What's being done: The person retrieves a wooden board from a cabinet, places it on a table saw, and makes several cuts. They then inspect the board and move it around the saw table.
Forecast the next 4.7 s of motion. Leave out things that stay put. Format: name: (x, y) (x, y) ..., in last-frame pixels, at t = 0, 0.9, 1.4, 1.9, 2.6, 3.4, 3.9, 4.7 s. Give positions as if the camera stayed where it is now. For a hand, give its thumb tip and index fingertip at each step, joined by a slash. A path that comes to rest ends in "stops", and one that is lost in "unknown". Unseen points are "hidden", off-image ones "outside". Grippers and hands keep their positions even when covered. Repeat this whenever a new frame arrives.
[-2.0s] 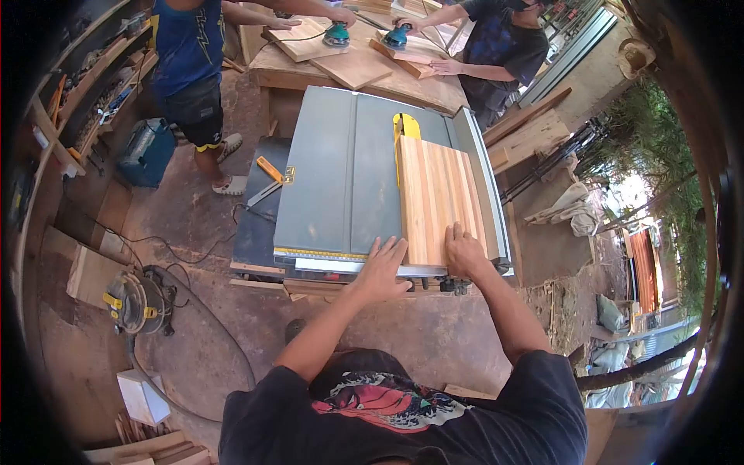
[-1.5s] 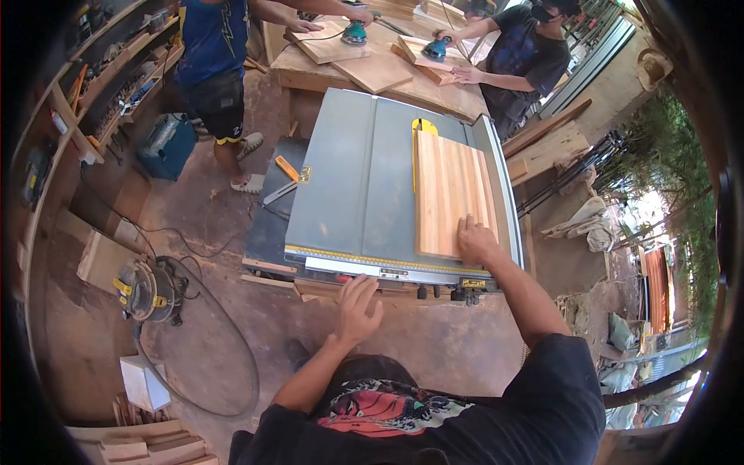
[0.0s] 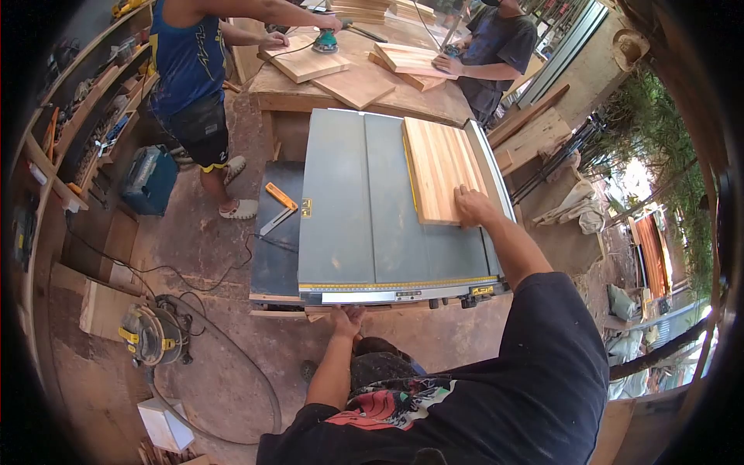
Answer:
striped wooden board: (445, 169) (442, 152) (440, 139) (436, 121) (447, 107) (542, 243) (469, 325) (470, 308)
left hand: (336, 298)/(349, 297) (329, 296)/(342, 290) (327, 293)/(340, 285) (301, 357)/(302, 359) (301, 422)/(293, 416) (479, 303)/(494, 226) (445, 334)/(425, 314) (410, 255)/(400, 268)
right hand: (467, 226)/(463, 193) (462, 204)/(455, 170) (456, 185)/(451, 159) (452, 160)/(447, 135) (465, 137)/(463, 122) (598, 243)/(606, 235) (563, 269)/(570, 254) (480, 372)/(474, 365)

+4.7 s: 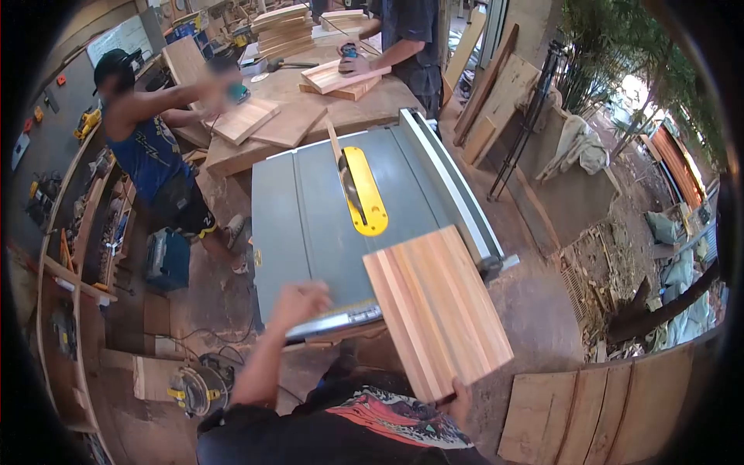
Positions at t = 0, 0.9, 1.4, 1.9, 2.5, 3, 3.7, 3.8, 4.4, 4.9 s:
striped wooden board: (436, 312) (438, 307) (434, 314) (435, 307) (424, 302) (414, 277) (418, 290) (421, 290) (426, 292) (417, 292)
thin wooden offcut strip: (334, 142) (276, 176) (250, 389) hidden hidden hidden hidden hidden hidden hidden
left hand: (326, 282)/(328, 294) (275, 136)/(275, 137) (260, 399)/(257, 400) (317, 457)/(313, 453) (392, 326)/(372, 297) (387, 294)/(366, 267) (320, 325)/(335, 321) (312, 324)/(331, 319) (311, 323)/(325, 320) (311, 327)/(328, 328)
right hand: (457, 380)/(457, 370) (450, 378)/(452, 370) (453, 372)/(447, 365) (452, 365)/(448, 353) (450, 349)/(443, 339) (442, 352)/(439, 326) (446, 346)/(442, 322) (447, 346)/(442, 323) (442, 351)/(438, 327) (442, 350)/(440, 326)

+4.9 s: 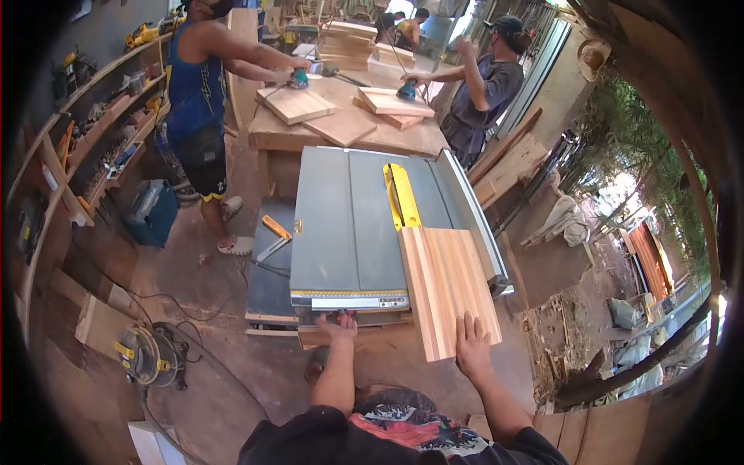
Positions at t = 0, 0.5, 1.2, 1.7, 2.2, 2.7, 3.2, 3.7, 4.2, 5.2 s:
striped wooden board: (449, 288) (454, 288) (459, 287) (451, 273) (445, 263) (442, 254) (438, 245) (432, 230) (428, 215) (425, 192)
left hand: (320, 313)/(337, 318) (393, 331)/(390, 319) (413, 313)/(412, 289) (418, 306)/(408, 276) (416, 295)/(406, 268) (412, 284)/(404, 259) (410, 274)/(403, 250) (392, 278)/(394, 259) (356, 336)/(361, 333) (327, 323)/(337, 319)
right hand: (461, 342)/(463, 320) (463, 339)/(465, 317) (457, 329)/(461, 311) (462, 323)/(459, 299) (460, 314)/(458, 290) (463, 303)/(457, 279) (462, 299)/(456, 273) (457, 280)/(453, 258) (453, 265)/(449, 243) (445, 237)/(441, 216)

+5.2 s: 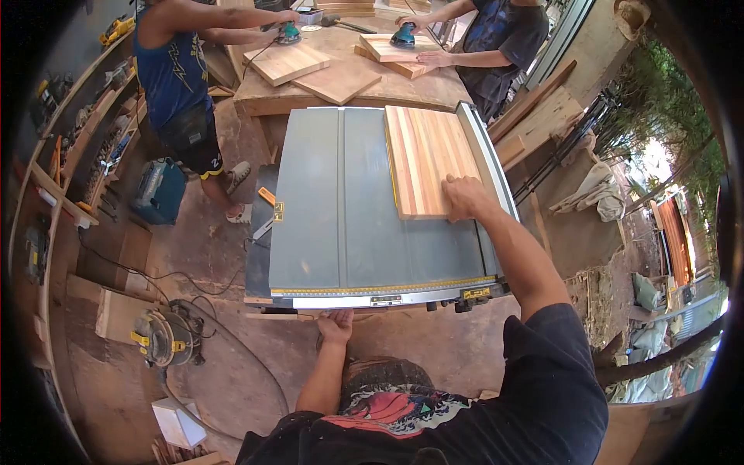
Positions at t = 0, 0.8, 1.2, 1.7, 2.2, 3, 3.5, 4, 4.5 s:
striped wooden board: (432, 160) (430, 139) (428, 123) (421, 107) (418, 99) (414, 98) (418, 97) (402, 50) (414, 10)
thin wooden offcut strip: hidden hidden hidden (384, 141) (384, 141) (334, 95) hidden hidden hidden
left hand: (324, 309)/(336, 303) (319, 304)/(330, 298) (313, 303)/(327, 295) (172, 287)/(171, 282) (373, 87)/(371, 95) (293, 45)/(298, 45) (154, 278)/(142, 270) (195, 328)/(184, 323) (187, 221)/(220, 212)
right hand: (457, 220)/(454, 192) (451, 191)/(448, 168) (443, 167)/(440, 151) (440, 148)/(432, 124) (441, 138)/(431, 118) (438, 135)/(429, 116) (438, 136)/(432, 113) (432, 53)/(431, 44) (547, 4)/outside

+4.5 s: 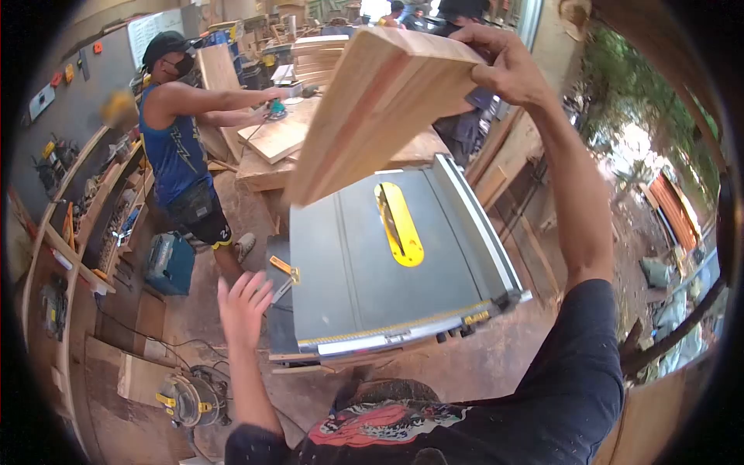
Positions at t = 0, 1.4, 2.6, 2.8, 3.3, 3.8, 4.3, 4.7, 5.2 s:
striped wooden board: (378, 110) (416, 316) (435, 303) (449, 298) (476, 287) (466, 284) (453, 269) (461, 265) (472, 265)
metal table saw rip fence: (479, 227) (479, 227) (481, 231) (487, 229) (504, 224) (504, 217) (504, 217) (508, 217) (496, 227)
left hand: (226, 286)/(251, 278) (360, 327)/(345, 317) (379, 317)/(369, 305) (396, 312)/(385, 299) (429, 303)/(415, 291) (443, 338)/(420, 298) (435, 320)/(412, 283) (458, 321)/(441, 278) (487, 305)/(493, 274)
right hand: (472, 77)/(449, 55) (483, 306)/(473, 304) (455, 336)/(463, 324) (469, 331)/(462, 326) (479, 329)/(487, 318) (503, 302)/(506, 300) (488, 289)/(502, 294) (531, 272)/(545, 271) (526, 255)/(525, 258)

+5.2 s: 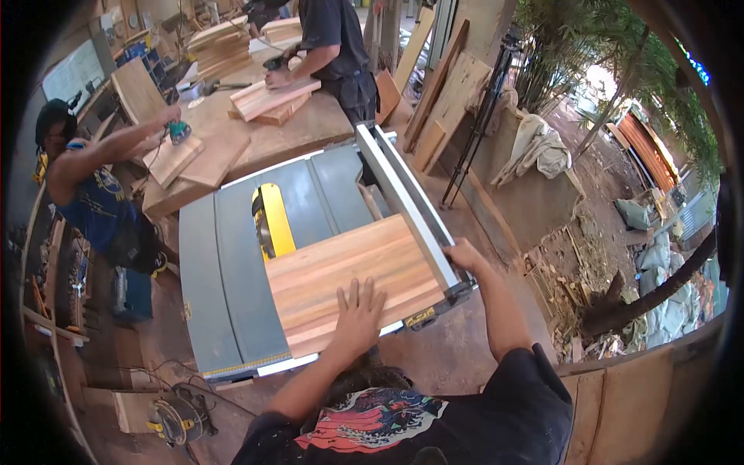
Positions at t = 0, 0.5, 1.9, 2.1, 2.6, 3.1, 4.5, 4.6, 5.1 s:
striped wooden board: (352, 281) (334, 307) (316, 313) (332, 302) (340, 298) (335, 300) (342, 290) stops
metal table saw rip fence: (413, 207) (408, 188) (413, 209) (413, 209) (415, 209) (413, 209) (394, 216) stops
left hand: (379, 326)/(381, 290) (350, 354)/(365, 332) (292, 383)/(249, 343) (310, 372)/(265, 336) (315, 370)/(272, 333) (316, 366)/(270, 331) (319, 359)/(285, 319) (319, 359)/(286, 320) (305, 356)/(286, 323)
right hand: (441, 249)/(442, 251) (443, 250)/(453, 227) (480, 254)/(483, 254) (463, 250)/(466, 241) (448, 251)/(453, 250) (481, 253)/(472, 254) (413, 303)/(412, 309) (414, 301)/(413, 308) (413, 316)/(411, 317)

